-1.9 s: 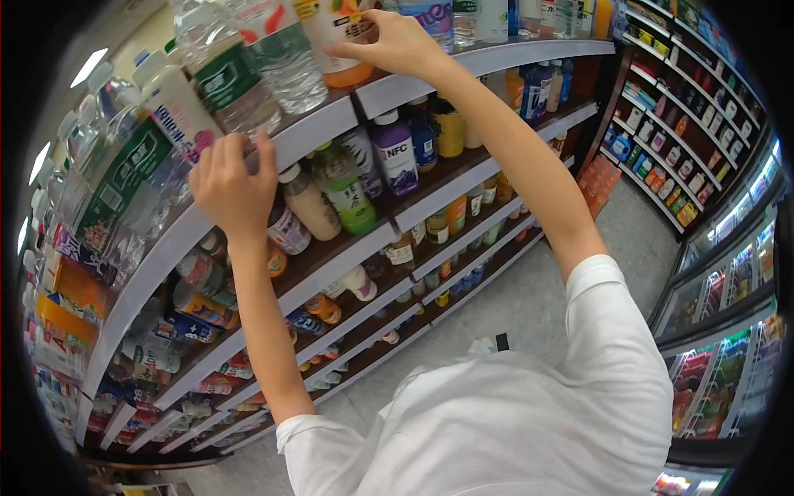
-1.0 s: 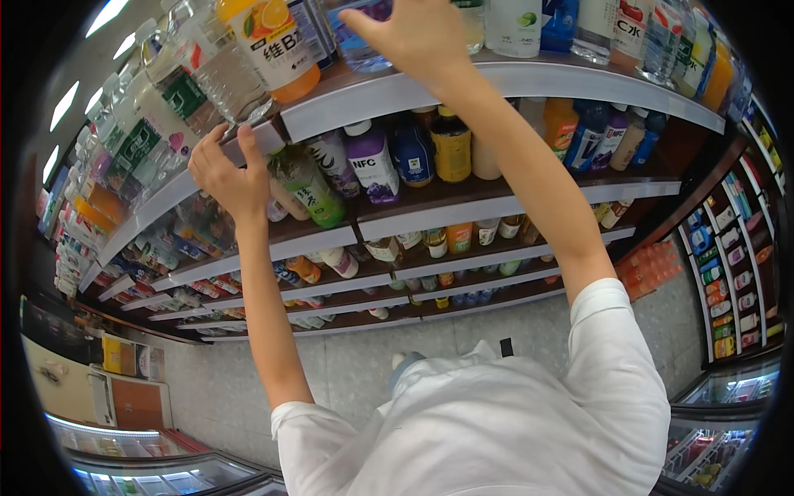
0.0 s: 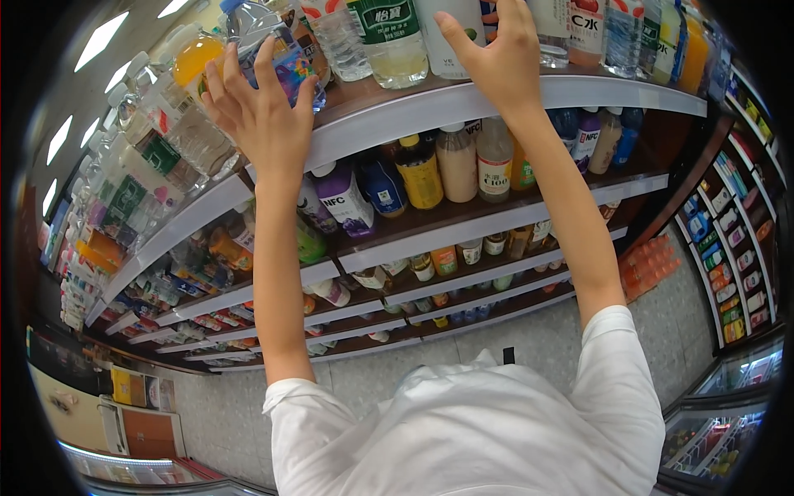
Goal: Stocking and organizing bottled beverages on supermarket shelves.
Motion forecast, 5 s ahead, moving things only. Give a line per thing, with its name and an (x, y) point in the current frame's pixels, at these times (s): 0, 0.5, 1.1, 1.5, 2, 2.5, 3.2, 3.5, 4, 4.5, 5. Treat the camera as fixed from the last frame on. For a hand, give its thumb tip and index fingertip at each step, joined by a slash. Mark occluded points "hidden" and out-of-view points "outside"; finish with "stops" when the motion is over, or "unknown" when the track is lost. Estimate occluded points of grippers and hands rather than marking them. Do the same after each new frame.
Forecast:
green-label C'estbon water bottle: (388, 27) (389, 23) (329, 28) (316, 11) stops
white Alienergy electrolyte drink bottle: (452, 31) (450, 22) (448, 23) (377, 9) (387, 16) (387, 16) (387, 16) (395, 14) (501, 3) (509, 19) (516, 36)
blue Mizone drink bottle: (505, 20) (505, 20) (505, 20) (505, 20) (505, 20) (503, 15) (479, 5) (577, 31) (603, 58) outside (396, 9)
left hand: (314, 78)/(275, 41) (411, 12)/outside (359, 32)/(345, 4) (384, 40)/outside (425, 59)/outside (437, 65)/outside (410, 56)/(375, 15) (418, 50)/(347, 4) (489, 33)/(461, 6) (432, 21)/outside (426, 32)/outside
right hand: (448, 15)/outside (426, 28)/outside (419, 44)/(484, 18) (374, 62)/(430, 43) (499, 2)/outside outside outside (561, 26)/(597, 8) (667, 33)/(648, 21) outside outside

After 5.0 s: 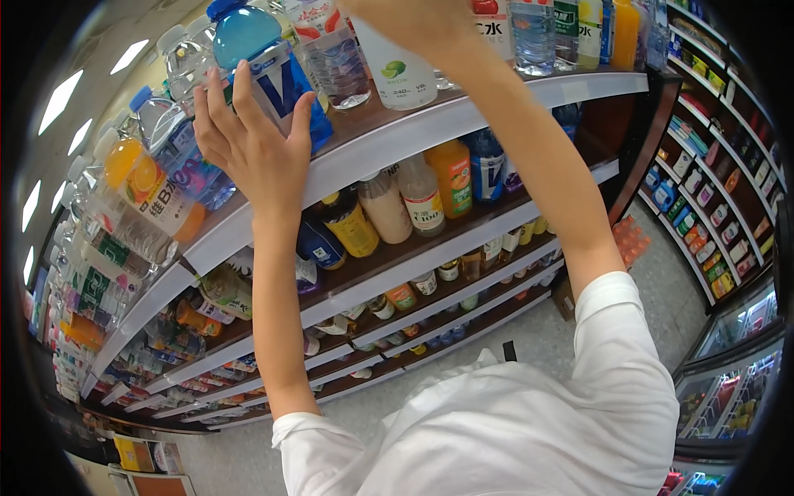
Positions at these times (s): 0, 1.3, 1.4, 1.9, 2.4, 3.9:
blue Mizone drink bottle: (270, 81) (318, 61) stops
Nongfu Spring water bottle with white illustrated label: hidden (445, 24) (446, 23) (438, 6) (341, 28) (331, 42)
left hand: (312, 90)/(246, 63) outside outside outside outside (439, 45)/(427, 39)
right hand: outside (451, 64)/(463, 68) (452, 66)/(463, 70) (464, 54)/(469, 65) (464, 55)/(470, 68) (461, 60)/(474, 70)

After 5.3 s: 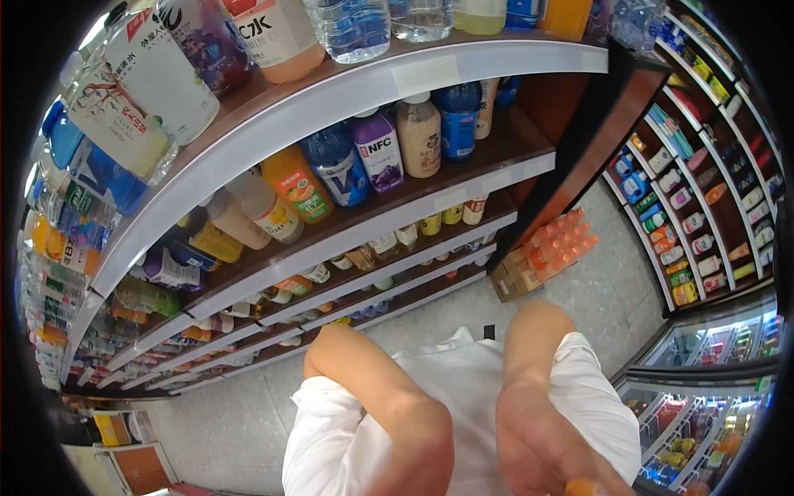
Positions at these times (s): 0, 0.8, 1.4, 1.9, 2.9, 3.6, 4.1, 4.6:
pink cherry vitamin C drink bottle: (267, 25) (267, 25) (272, 16) (216, 46) (204, 40) stops
clear water bottle with red-white label: (350, 22) (350, 22) (350, 22) (350, 22) outside (271, 9) outside outside
green-label C'estbon water bottle: (422, 15) (422, 15) (422, 15) (422, 15) (422, 15) outside outside outside
right hand: (522, 442)/outside (655, 390)/(660, 378) (680, 465)/(707, 435) (625, 374)/(646, 332) (574, 189)/(573, 190) outside unknown

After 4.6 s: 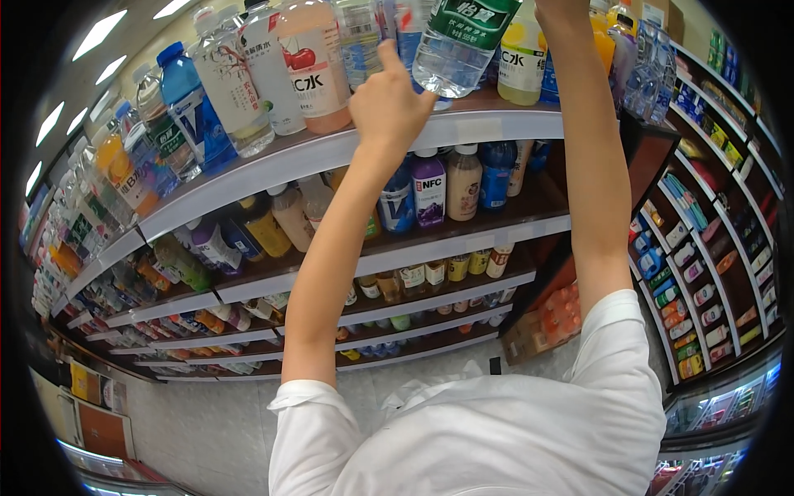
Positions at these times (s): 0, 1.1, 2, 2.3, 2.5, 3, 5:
clear water bottle with red-white label: (366, 37) (468, 46) (468, 46) (468, 46) hidden hidden hidden
green-label C'estbon water bottle: (468, 31) (376, 43) stops
yellow lemon vitamin C drink bottle: (521, 56) (521, 56) (574, 71) (553, 58) (464, 35) (412, 55) (412, 55)
left hand: (436, 81)/(381, 45) (416, 123)/(400, 94) (507, 93)/(470, 49) (468, 68)/(461, 50) (444, 73)/(433, 48) (422, 93)/(404, 74) (379, 91)/(369, 107)
right hand: outside outside (565, 14)/outside outside outside (471, 45)/(491, 23) (563, 95)/(563, 101)

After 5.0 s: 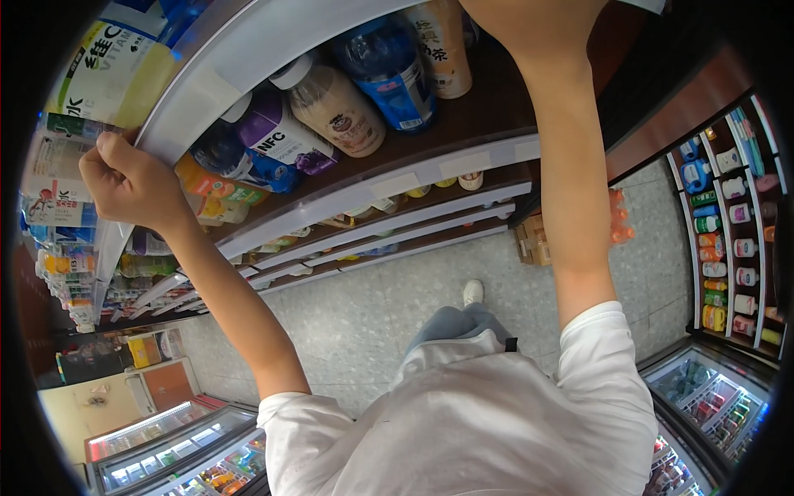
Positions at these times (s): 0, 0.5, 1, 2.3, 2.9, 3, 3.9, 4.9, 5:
left hand: (103, 135)/(123, 138) (106, 136)/(128, 139) (108, 129)/(129, 132) (113, 124)/(136, 128) (114, 124)/(135, 130) (114, 125)/(134, 133) (344, 245)/(336, 235) (397, 382)/(402, 386) (389, 388)/(393, 391)
right hand: outside outside outside outside outside (468, 46)/(499, 5) (539, 335)/(538, 341) (473, 298)/(477, 297) (465, 309)/(471, 307)

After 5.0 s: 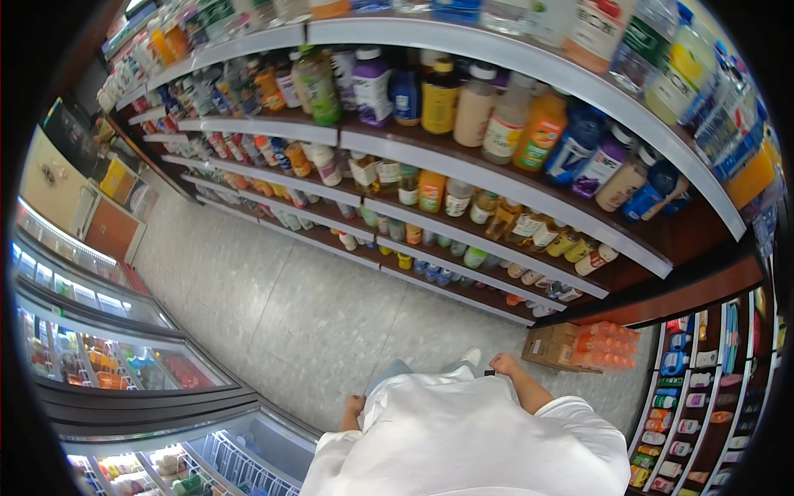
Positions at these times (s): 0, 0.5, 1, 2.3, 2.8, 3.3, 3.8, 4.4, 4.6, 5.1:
left hand: (366, 396)/(364, 401) (336, 369)/(333, 373) (322, 344)/(324, 349) (231, 293)/(233, 301) (247, 298)/(248, 303) (244, 305)/(244, 309) (228, 306)/(229, 317) (216, 307)/(217, 315) (206, 304)/(208, 311) (195, 302)/(200, 312)
right hand: (489, 362)/(492, 363) (453, 357)/(456, 357) (449, 346)/(454, 347) (317, 277)/(325, 285) (308, 295)/(314, 305) (299, 329)/(303, 339) (291, 341)/(295, 350) (292, 349)/(296, 357) (278, 337)/(285, 341) (242, 307)/(247, 308)

